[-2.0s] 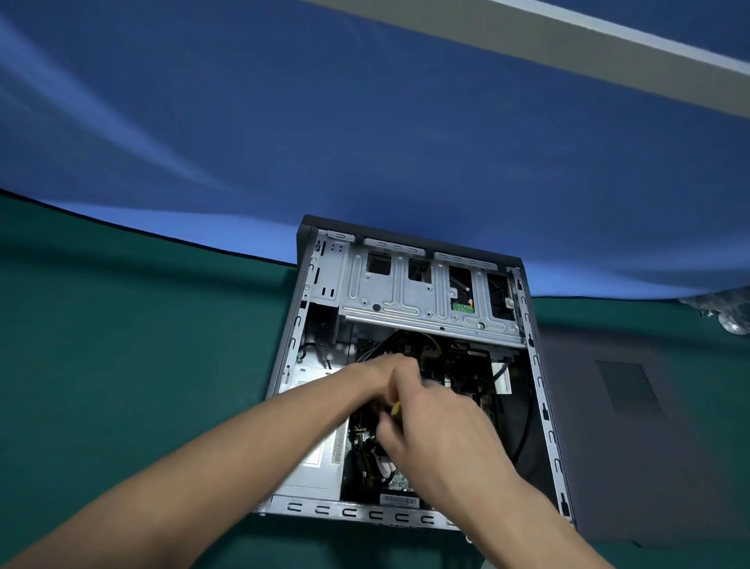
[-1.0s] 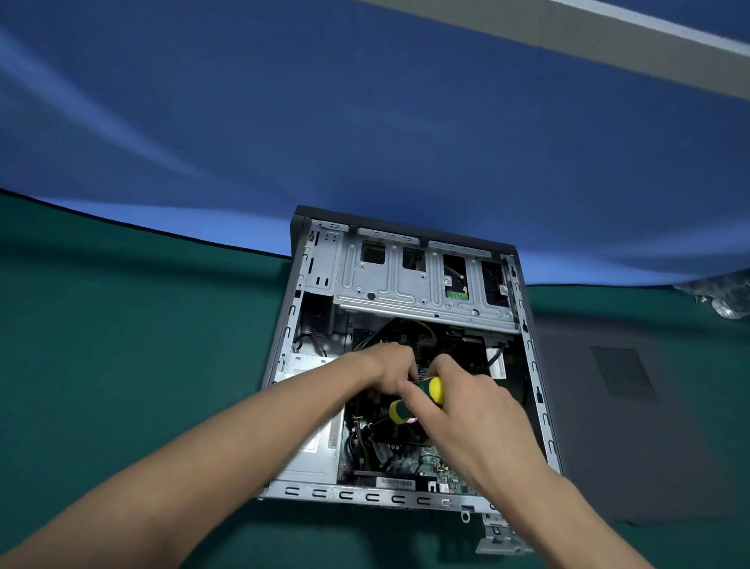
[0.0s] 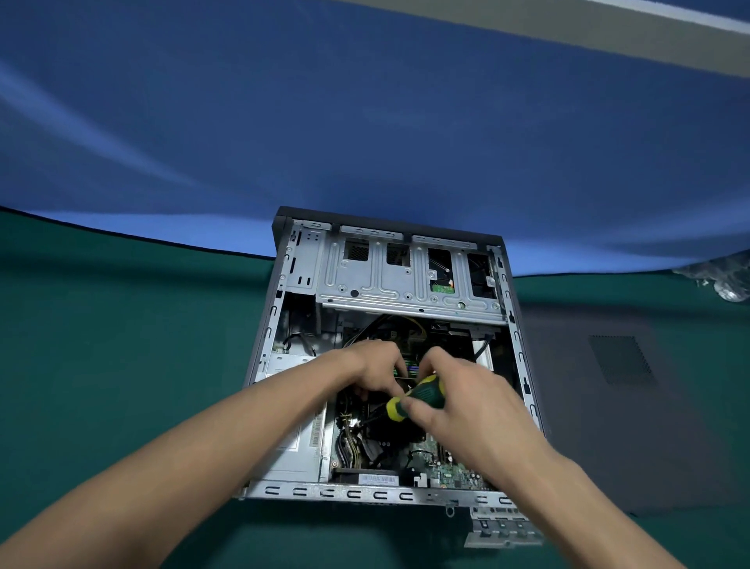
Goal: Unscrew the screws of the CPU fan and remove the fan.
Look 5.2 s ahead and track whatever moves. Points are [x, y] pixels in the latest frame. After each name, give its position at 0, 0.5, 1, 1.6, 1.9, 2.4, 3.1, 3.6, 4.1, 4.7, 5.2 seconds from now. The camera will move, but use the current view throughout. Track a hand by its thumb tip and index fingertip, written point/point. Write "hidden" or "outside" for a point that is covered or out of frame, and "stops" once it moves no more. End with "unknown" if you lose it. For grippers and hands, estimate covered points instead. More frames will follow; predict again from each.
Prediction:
green and yellow screwdriver: [404, 405] [510, 370] [443, 308] [381, 288] [382, 283] [375, 283] stops
black CPU fan with heatsink: [396, 427] [396, 427] [396, 427] [396, 427] [396, 427] [396, 427] [396, 427] [396, 427] [396, 427] [396, 412] [402, 406]
left hand: [400, 396]/[397, 389] [391, 364]/[391, 373] [354, 357]/[360, 369] [356, 364]/[371, 371] [351, 366]/[365, 366] [353, 365]/[362, 368] [349, 366]/[344, 364] [344, 369]/[333, 362] [355, 365]/[349, 362] [375, 361]/[381, 379] [380, 378]/[386, 393]
right hand: [397, 391]/[419, 372] [550, 354]/[546, 366] [472, 315]/[487, 309] [408, 297]/[405, 277] [411, 283]/[408, 266] [407, 289]/[406, 273] [411, 367]/[409, 368] [414, 372]/[406, 364] [413, 372]/[404, 367] [386, 434]/[389, 368] [394, 433]/[392, 357]

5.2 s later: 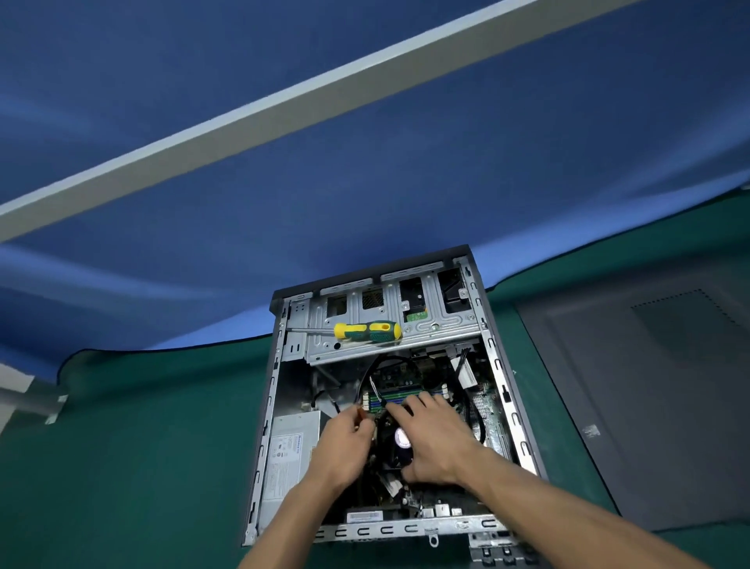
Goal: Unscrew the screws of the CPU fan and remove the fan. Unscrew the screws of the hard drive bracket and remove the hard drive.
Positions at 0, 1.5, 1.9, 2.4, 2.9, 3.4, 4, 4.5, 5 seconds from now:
green and yellow screwdriver: [349, 332] [349, 332] [349, 332] [349, 332] [348, 330] [387, 323] [432, 274] [415, 278] [416, 276]
black CPU fan with heatsink: [402, 439] [587, 330] [545, 326] [540, 318] [541, 326] stops
small silver screw: [435, 327] [435, 327] [435, 327] [435, 327] [435, 327] [435, 327] [435, 327] [435, 327] [396, 324]
left hand: [366, 417]/[374, 430] [498, 320]/[496, 329] [498, 324]/[496, 329] [498, 323]/[492, 331] [431, 316]/[433, 292] [391, 323]/[392, 299] [417, 307]/[416, 272] [394, 348]/[402, 325] [396, 346]/[403, 326]
right hand: [396, 467]/[384, 393] [576, 361]/[565, 296] [544, 343]/[527, 301] [532, 319]/[528, 304] [477, 294]/[487, 289] [473, 300]/[473, 288] [424, 230]/[451, 240] [400, 236]/[424, 243] [402, 232]/[426, 241]

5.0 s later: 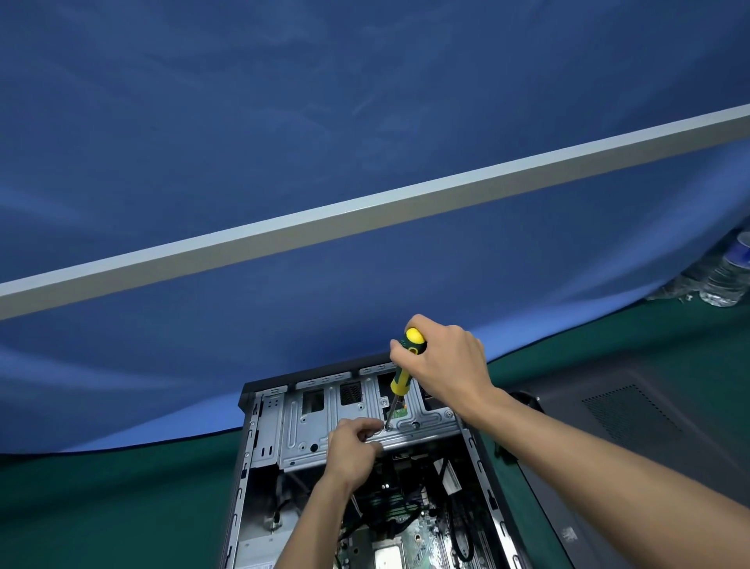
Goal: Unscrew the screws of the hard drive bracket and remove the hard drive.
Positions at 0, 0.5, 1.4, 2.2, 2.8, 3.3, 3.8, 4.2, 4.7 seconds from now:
green and yellow screwdriver: [402, 377] [397, 380] [387, 387] [381, 385] [379, 387] [381, 382] [385, 379] [379, 386] [380, 387]
left hand: [377, 446]/[383, 425] [371, 446]/[384, 427] [370, 447]/[379, 426] [385, 437]/[387, 420] [384, 439]/[389, 425] [388, 434]/[392, 421] stops
right hand: [393, 337]/[415, 346] [382, 340]/[407, 341] [355, 357]/[374, 335] [374, 357]/[367, 341] [347, 349]/[366, 339] [365, 348]/[361, 339] [361, 342]/[374, 330] [349, 337]/[360, 337] [350, 346]/[363, 341]

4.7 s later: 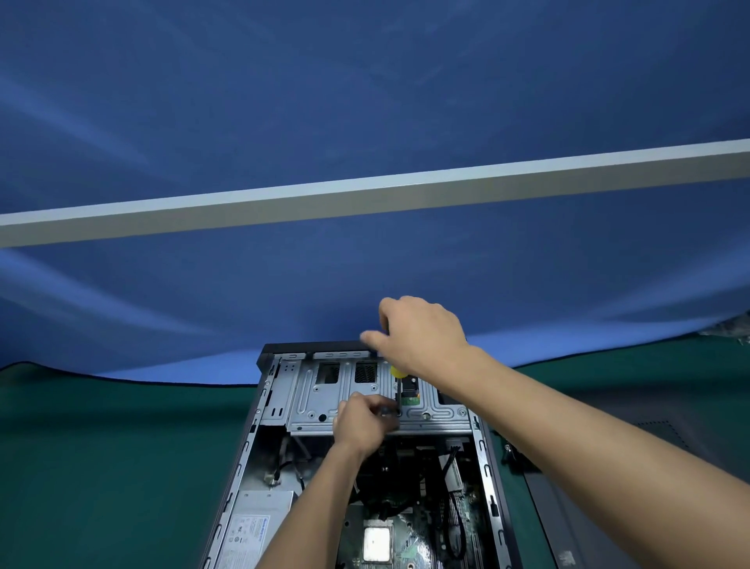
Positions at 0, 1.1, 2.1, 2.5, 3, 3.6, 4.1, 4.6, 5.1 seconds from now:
green and yellow screwdriver: [398, 372] [406, 364] [450, 429] [471, 408] [519, 432] [530, 486] [504, 472] [533, 454] [513, 429]
small silver screw: [398, 413] [403, 411] [386, 405] hidden hidden hidden hidden [506, 480] [506, 480]
left hand: [398, 419]/[401, 407] [400, 415]/[403, 409] [385, 405]/[388, 405] [442, 404]/[447, 407] [490, 423]/[497, 445] [440, 419]/[446, 438] [444, 408]/[448, 434] [452, 404]/[442, 365] [442, 397]/[438, 386]
right hand: [375, 325]/[388, 322] [401, 331]/[404, 313] [464, 439]/[468, 435] [455, 415]/[470, 434] [497, 441]/[509, 452] [515, 489]/[523, 506] [500, 475]/[506, 476] [518, 452]/[540, 480] [519, 441]/[526, 436]

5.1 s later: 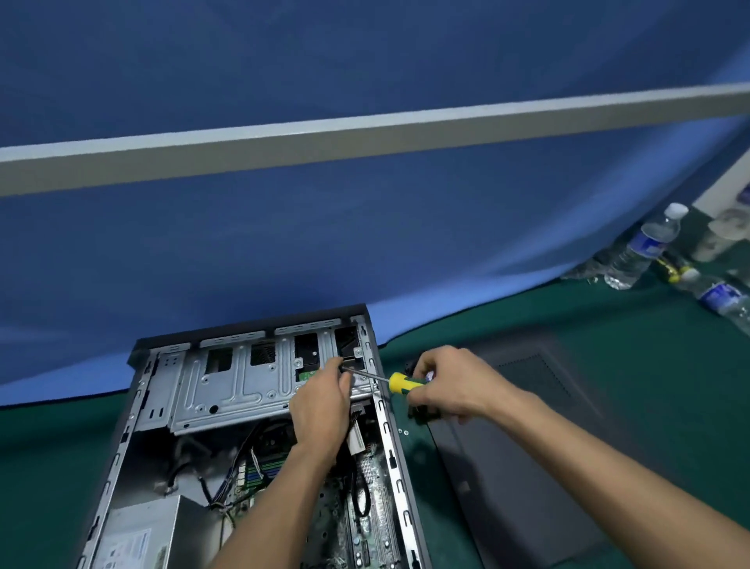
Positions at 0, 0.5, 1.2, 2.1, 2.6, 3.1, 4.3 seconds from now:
green and yellow screwdriver: [404, 384] [375, 342] [368, 336] [361, 334] [354, 335] [345, 337] [361, 339]
left hand: [341, 365]/[338, 355] [362, 370]/[359, 363] [355, 375]/[360, 364] [357, 379]/[359, 372] [355, 379]/[361, 367] [349, 394]/[356, 368] [355, 378]/[354, 361]
right hand: [410, 394]/[416, 388] [364, 301]/[378, 304] [361, 290]/[373, 298] [329, 293]/[349, 279] [334, 309]/[327, 291] [320, 300]/[328, 296] [346, 306]/[357, 284]

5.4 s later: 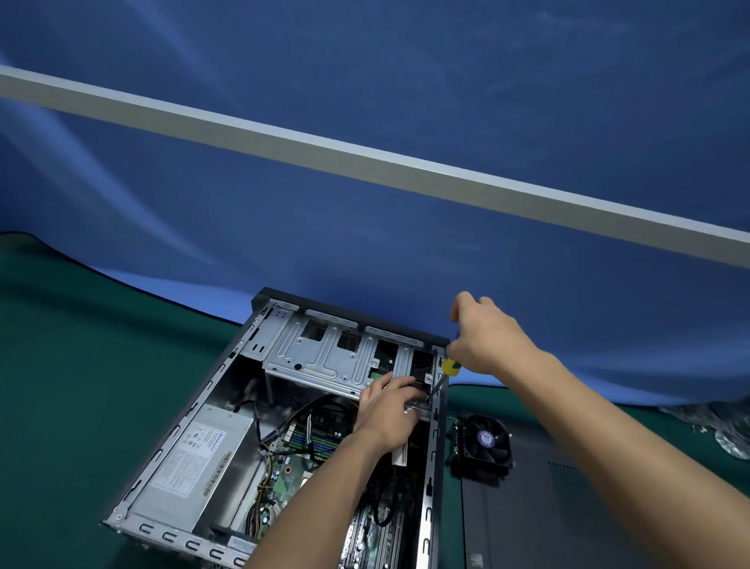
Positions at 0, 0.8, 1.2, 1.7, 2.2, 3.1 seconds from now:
green and yellow screwdriver: [451, 365] [445, 360] [452, 357] [477, 353] [474, 385] [488, 425]
left hand: [419, 404]/[426, 390] [422, 400]/[429, 392] [429, 398]/[429, 392] [434, 393]/[432, 387] [434, 392]/[432, 393] [430, 387]/[431, 395]
right hand: [458, 339]/[458, 319] [440, 327]/[452, 313] [448, 314]/[467, 319] [490, 325]/[498, 318] [494, 382]/[503, 371] [469, 433]/[486, 456]

